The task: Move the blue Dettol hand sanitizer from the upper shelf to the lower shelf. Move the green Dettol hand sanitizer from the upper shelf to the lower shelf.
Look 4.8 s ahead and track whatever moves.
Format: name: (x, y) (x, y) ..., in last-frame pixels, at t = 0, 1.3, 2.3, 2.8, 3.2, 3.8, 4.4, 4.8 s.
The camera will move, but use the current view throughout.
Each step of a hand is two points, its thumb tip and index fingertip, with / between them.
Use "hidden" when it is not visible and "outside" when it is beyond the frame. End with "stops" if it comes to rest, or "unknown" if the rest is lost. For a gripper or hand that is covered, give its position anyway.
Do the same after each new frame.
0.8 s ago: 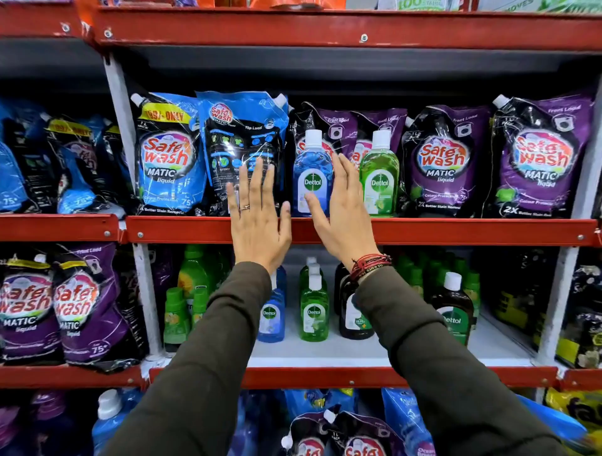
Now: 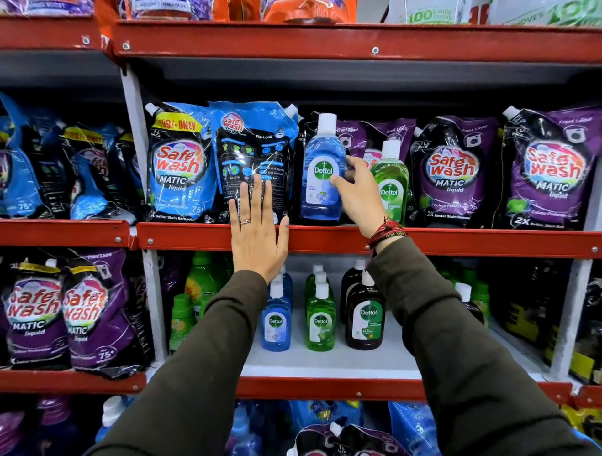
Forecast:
blue Dettol bottle: (324, 172) (277, 332) stops
green Dettol bottle: (389, 186) (389, 186) (389, 186) (389, 186) (388, 187) (389, 179) (362, 282) (341, 333)
left hand: (283, 218)/(263, 184) (253, 373)/(243, 354) (286, 347)/(274, 314) (336, 254)/(322, 217) (341, 241)/(327, 213) (342, 242)/(325, 213) (320, 305)/(309, 268) (316, 377)/(304, 344)
right hand: (336, 180)/(341, 162) (287, 340)/(295, 321) (324, 324)/(324, 309) (369, 245)/(375, 224) (395, 190)/(416, 166) (393, 178)/(402, 151) (366, 281)/(376, 252) (343, 337)/(350, 311)

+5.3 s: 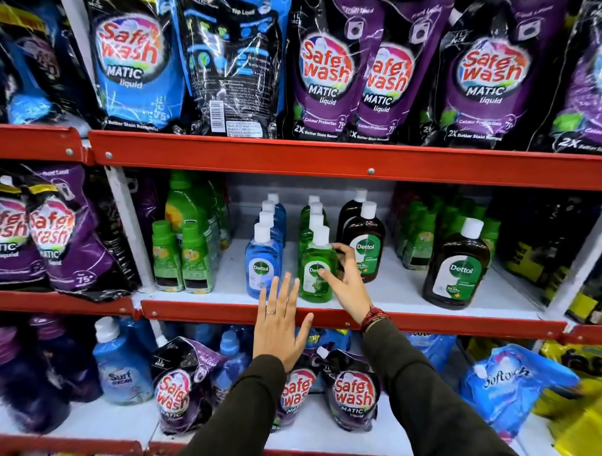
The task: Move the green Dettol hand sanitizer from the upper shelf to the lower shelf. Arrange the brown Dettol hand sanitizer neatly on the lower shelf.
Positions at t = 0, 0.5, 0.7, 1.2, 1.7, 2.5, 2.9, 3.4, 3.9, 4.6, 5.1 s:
brown Dettol bottle: (458, 267) (458, 267) (458, 267) (460, 268) (420, 258) (374, 266) (376, 267) (372, 265) stops
left hand: (308, 313)/(292, 280) (318, 318)/(303, 282) (307, 318)/(290, 282) (310, 318)/(291, 282) (310, 318)/(290, 282) (312, 317)/(291, 281) (366, 286)/(347, 254) (368, 273)/(345, 256) (306, 267)/(292, 252) (305, 268)/(296, 252) (244, 262)/(239, 254)
right hand: (324, 273)/(331, 249) (379, 259)/(392, 242) (425, 250)/(448, 241) (442, 270)/(464, 266) (410, 266)/(423, 255) (367, 275)/(379, 261) (400, 260)/(400, 256) (396, 264)/(381, 258) (341, 279)/(340, 263) (328, 274)/(328, 262) (277, 273)/(279, 263)

